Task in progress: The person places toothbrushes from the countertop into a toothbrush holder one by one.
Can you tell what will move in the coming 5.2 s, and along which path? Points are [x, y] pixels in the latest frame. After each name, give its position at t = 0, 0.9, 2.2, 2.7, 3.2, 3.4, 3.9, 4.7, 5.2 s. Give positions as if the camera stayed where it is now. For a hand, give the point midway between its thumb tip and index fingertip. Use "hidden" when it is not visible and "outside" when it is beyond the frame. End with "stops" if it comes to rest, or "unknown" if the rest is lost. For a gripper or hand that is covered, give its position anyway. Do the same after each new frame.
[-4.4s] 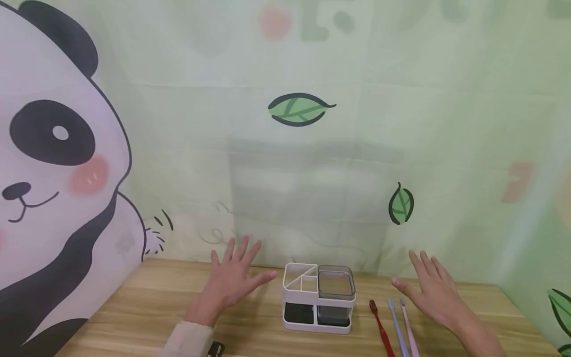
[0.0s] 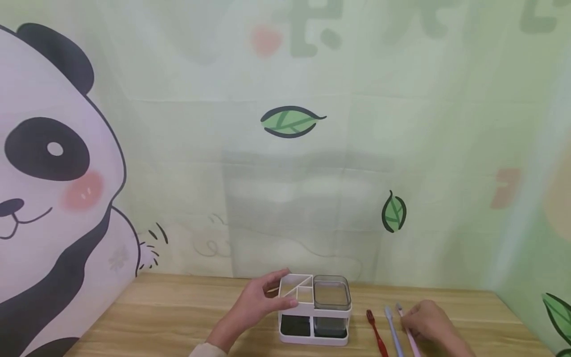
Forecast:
pink toothbrush: [410, 335] [414, 318] [359, 265] [327, 253] [316, 259] [311, 266] [308, 275] [302, 289] [301, 289]
right hand: [393, 315] [398, 283] [356, 238] [327, 232] [313, 238] [308, 245] [302, 254] [296, 267] [294, 266]

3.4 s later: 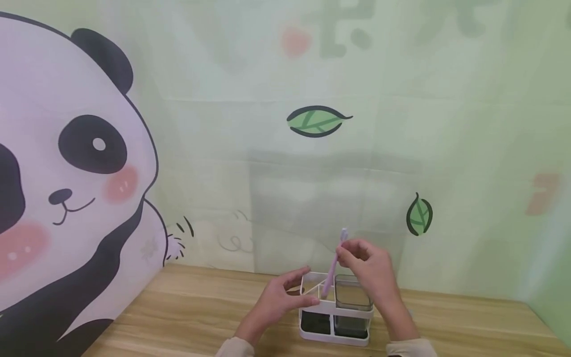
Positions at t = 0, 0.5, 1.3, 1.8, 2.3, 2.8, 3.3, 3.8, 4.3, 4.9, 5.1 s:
pink toothbrush: [334, 265] [330, 274] [323, 287] stops
right hand: [330, 244] [324, 252] [318, 265] [316, 264] [315, 265] [331, 263] [360, 269] [382, 274] [405, 285] [411, 296] [410, 303]

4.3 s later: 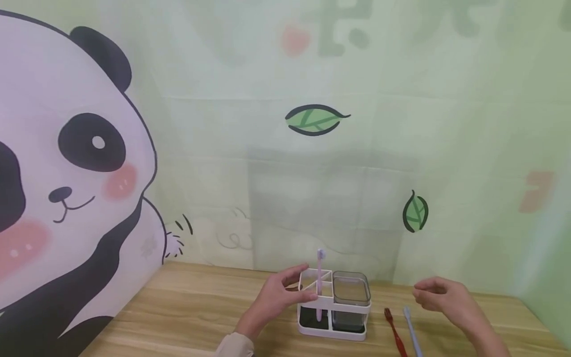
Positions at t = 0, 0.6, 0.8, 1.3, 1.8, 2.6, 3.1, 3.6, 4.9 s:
light blue toothbrush: [414, 336] [414, 336] [414, 336] [414, 336] [416, 336] [420, 335] [423, 334] [423, 323] [391, 275]
right hand: [401, 281] [407, 292] [406, 298] [400, 308] [397, 312] unknown

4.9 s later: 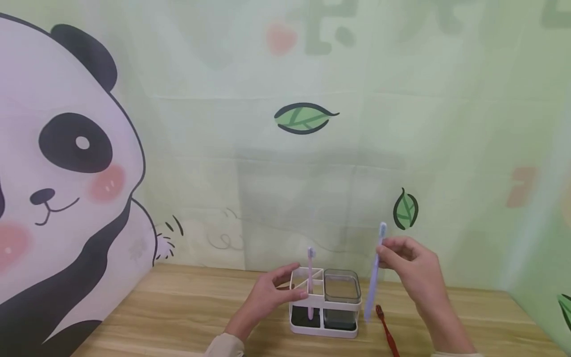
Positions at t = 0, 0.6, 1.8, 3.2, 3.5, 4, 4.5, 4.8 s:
light blue toothbrush: [375, 272] [361, 268] [336, 256] [322, 276] [321, 280] stops
right hand: [368, 241] [358, 238] [338, 230] [319, 253] [317, 257] [317, 259] [317, 259] [326, 255]

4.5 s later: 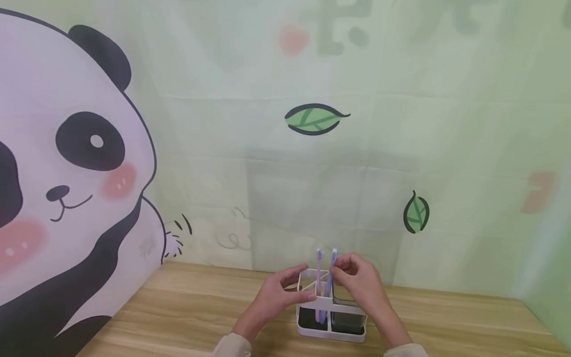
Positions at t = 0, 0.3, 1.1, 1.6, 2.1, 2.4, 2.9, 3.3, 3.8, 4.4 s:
right hand: [325, 261] [335, 257] [371, 270] [373, 285] [378, 293] [382, 300] [383, 311] [381, 316] [382, 317] [384, 305]

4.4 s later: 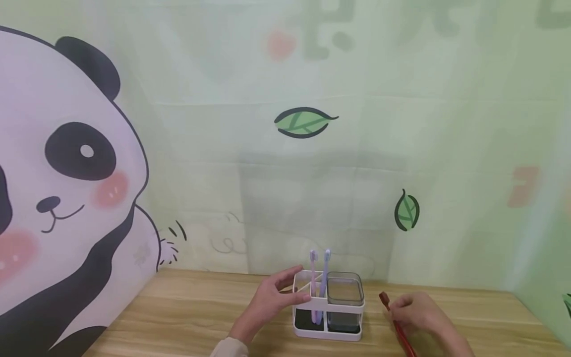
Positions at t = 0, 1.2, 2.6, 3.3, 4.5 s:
red toothbrush: [399, 330] [388, 308] [342, 257] [328, 273] [322, 289]
right hand: [378, 303] [369, 271] [344, 232] [328, 248] [318, 262]

